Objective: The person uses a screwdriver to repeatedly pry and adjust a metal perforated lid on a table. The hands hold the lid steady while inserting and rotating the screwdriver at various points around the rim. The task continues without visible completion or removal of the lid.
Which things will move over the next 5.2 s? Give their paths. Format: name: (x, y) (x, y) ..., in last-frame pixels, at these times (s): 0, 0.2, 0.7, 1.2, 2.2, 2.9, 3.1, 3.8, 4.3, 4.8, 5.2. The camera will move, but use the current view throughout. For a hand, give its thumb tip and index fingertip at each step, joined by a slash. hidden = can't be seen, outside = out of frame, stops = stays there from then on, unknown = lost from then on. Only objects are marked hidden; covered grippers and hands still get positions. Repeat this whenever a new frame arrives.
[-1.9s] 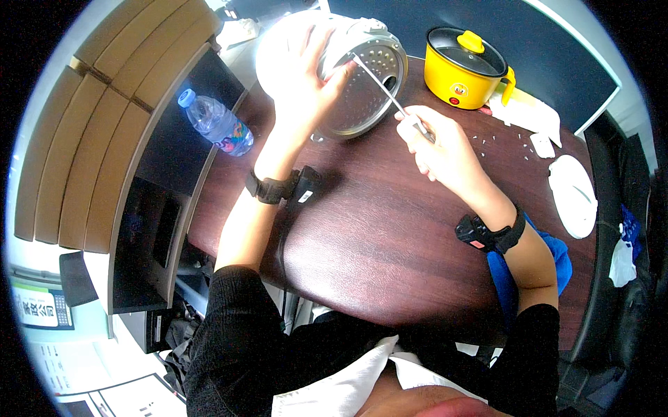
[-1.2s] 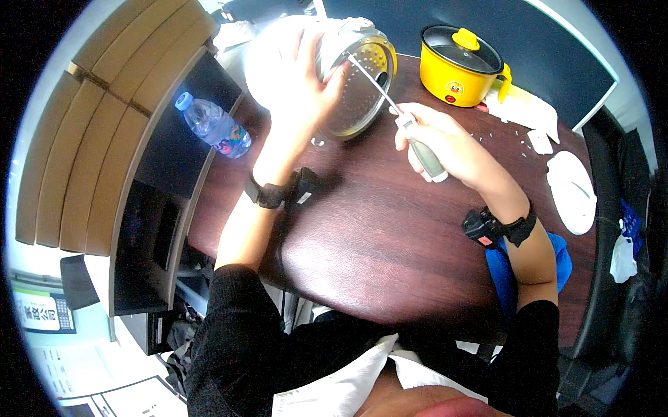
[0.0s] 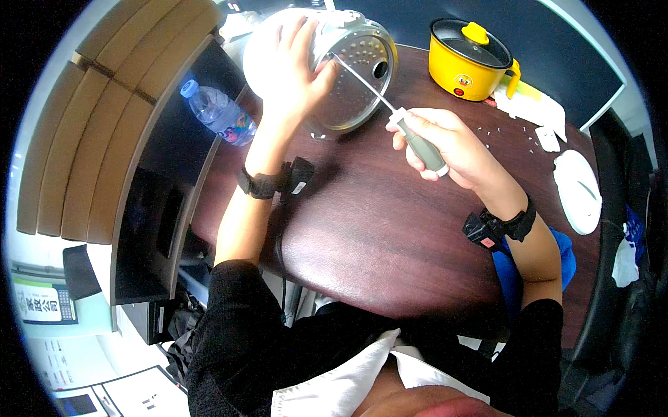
gray-handled screwdriver: (396, 112) (397, 109) (395, 112) (386, 117) (402, 107) (408, 97) (413, 90) (408, 102) (403, 106) (411, 91) (408, 102)
right hand: (407, 112)/(390, 130) (406, 111)/(392, 128) (404, 111)/(389, 132) (398, 115)/(379, 137) (408, 110)/(401, 125) (413, 105)/(416, 111) (420, 102)/(427, 93) (417, 100)/(405, 121) (413, 100)/(399, 124) (417, 100)/(423, 99) (414, 100)/(403, 120)

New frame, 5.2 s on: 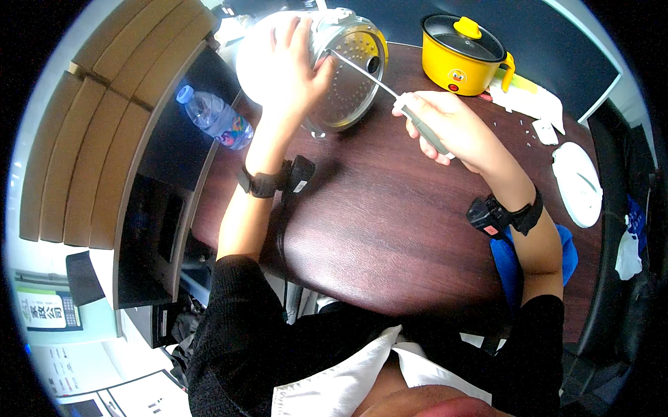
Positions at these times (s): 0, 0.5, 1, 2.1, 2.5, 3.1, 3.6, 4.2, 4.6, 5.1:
gray-handled screwdriver: (399, 99) (403, 86) (398, 99) (402, 87) (400, 96) (402, 88) (400, 98) (399, 93) (398, 101) (397, 100)
right hand: (404, 96)/(395, 117) (407, 95)/(418, 94) (403, 93)/(396, 119) (407, 91)/(408, 105) (406, 90)/(398, 116) (404, 96)/(410, 99) (407, 89)/(396, 118) (403, 98)/(407, 106) (407, 88)/(396, 123) (407, 89)/(397, 123)

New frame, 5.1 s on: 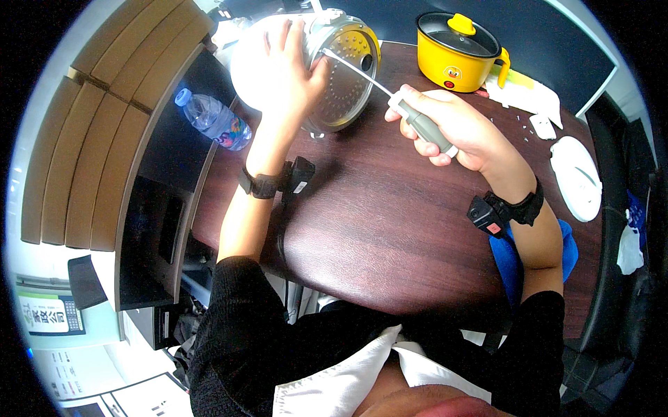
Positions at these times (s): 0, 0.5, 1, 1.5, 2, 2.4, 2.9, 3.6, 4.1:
gray-handled screwdriver: (392, 98) (394, 98) (395, 97) (393, 98) (394, 93) (401, 87) (392, 99) (400, 91) (392, 100)
right hand: (401, 87)/(393, 121) (398, 92)/(397, 115) (401, 90)/(395, 116) (400, 88)/(392, 120) (397, 95)/(402, 104) (404, 90)/(406, 108) (398, 91)/(394, 120) (404, 85)/(399, 112) (398, 91)/(394, 122)

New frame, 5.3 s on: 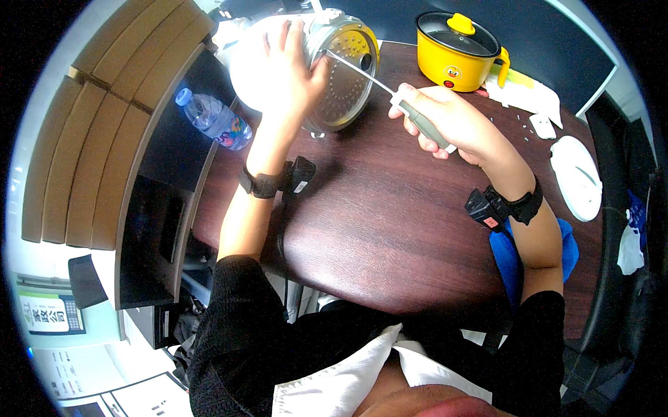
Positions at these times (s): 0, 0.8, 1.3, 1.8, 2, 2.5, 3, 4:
gray-handled screwdriver: (395, 95) (396, 94) (402, 76) (393, 97) (396, 93) (395, 94) (396, 92) (398, 88)
right hand: (401, 87)/(394, 117) (401, 85)/(396, 115) (402, 87)/(416, 79) (399, 86)/(394, 119) stops

